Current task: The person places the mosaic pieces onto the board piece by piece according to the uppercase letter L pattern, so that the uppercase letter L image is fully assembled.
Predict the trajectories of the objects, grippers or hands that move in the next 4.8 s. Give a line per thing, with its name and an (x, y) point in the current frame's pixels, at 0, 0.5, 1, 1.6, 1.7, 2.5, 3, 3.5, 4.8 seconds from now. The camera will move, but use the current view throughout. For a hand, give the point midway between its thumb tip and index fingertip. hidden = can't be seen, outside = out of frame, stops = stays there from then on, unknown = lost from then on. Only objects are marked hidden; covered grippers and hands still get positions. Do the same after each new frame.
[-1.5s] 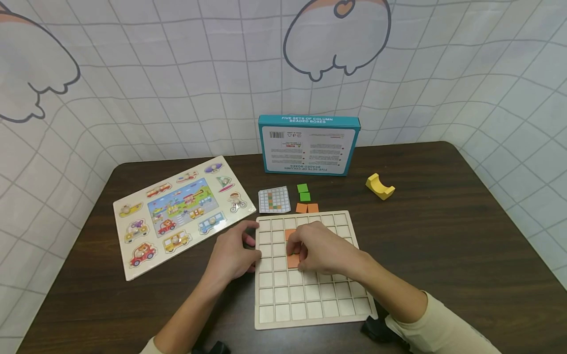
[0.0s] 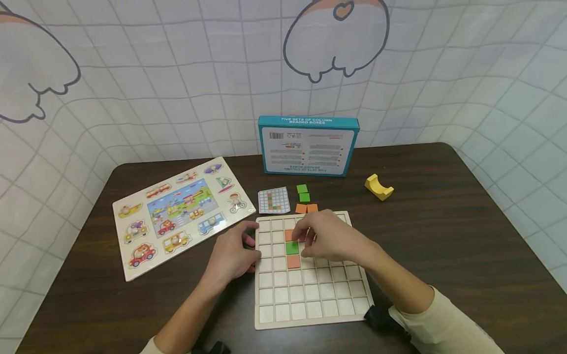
right hand: (298, 247) (310, 215) (309, 199) (304, 198) stops

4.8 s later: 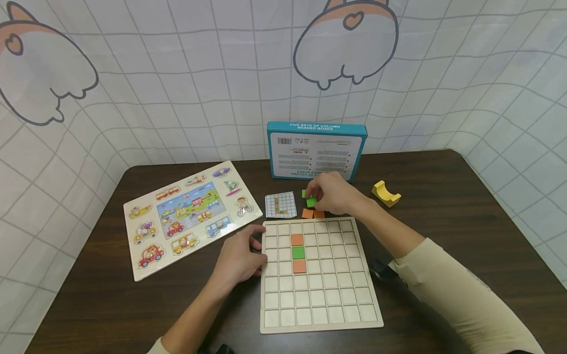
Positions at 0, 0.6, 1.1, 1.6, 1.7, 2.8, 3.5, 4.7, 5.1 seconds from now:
green square mosaic tile: (312, 202) (313, 206) (312, 212) (311, 220) (310, 222) (310, 232) (307, 239) (305, 256) (304, 263)
right hand: (310, 202) (310, 207) (309, 213) (309, 219) (309, 221) (310, 230) (307, 237) (304, 254) (303, 261)

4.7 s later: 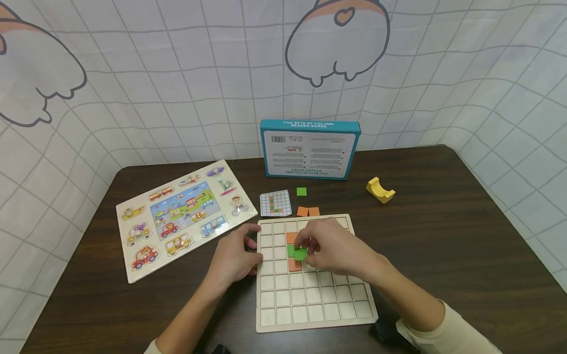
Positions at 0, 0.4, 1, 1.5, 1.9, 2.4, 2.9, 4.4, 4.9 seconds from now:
green square mosaic tile: (300, 255) (299, 261) (298, 273) (297, 277) stops
right hand: (299, 253) (299, 259) (299, 270) (296, 275) (296, 275) (296, 276) (296, 276) (311, 232) (312, 214)

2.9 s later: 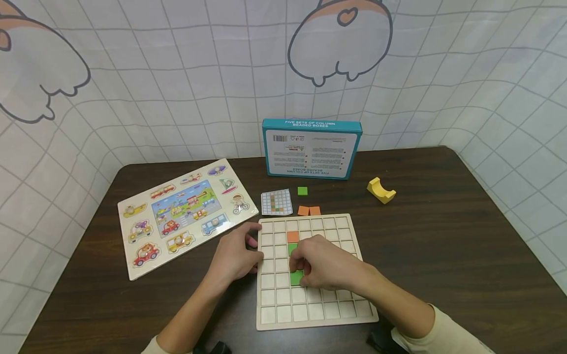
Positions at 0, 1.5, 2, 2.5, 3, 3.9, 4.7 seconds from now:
right hand: (296, 275) (312, 231) (313, 213) (313, 210) stops

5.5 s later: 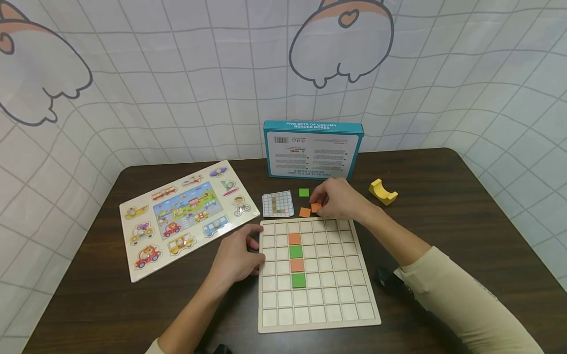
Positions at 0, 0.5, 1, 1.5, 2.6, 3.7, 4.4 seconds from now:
orange square mosaic tile: (316, 207) (316, 210) (316, 214) (315, 220) (314, 235) (310, 252) (307, 261)
right hand: (314, 207) (313, 211) (312, 216) (311, 221) (310, 234) (306, 250) (303, 259)

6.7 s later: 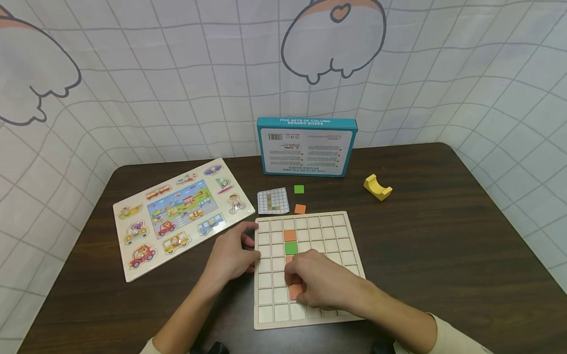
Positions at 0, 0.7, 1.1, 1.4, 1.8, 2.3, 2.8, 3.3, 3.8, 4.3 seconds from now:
right hand: (297, 287) (297, 287) (297, 288) (296, 287) (296, 284) (296, 276) (299, 266) (302, 252) (306, 233) (307, 216)

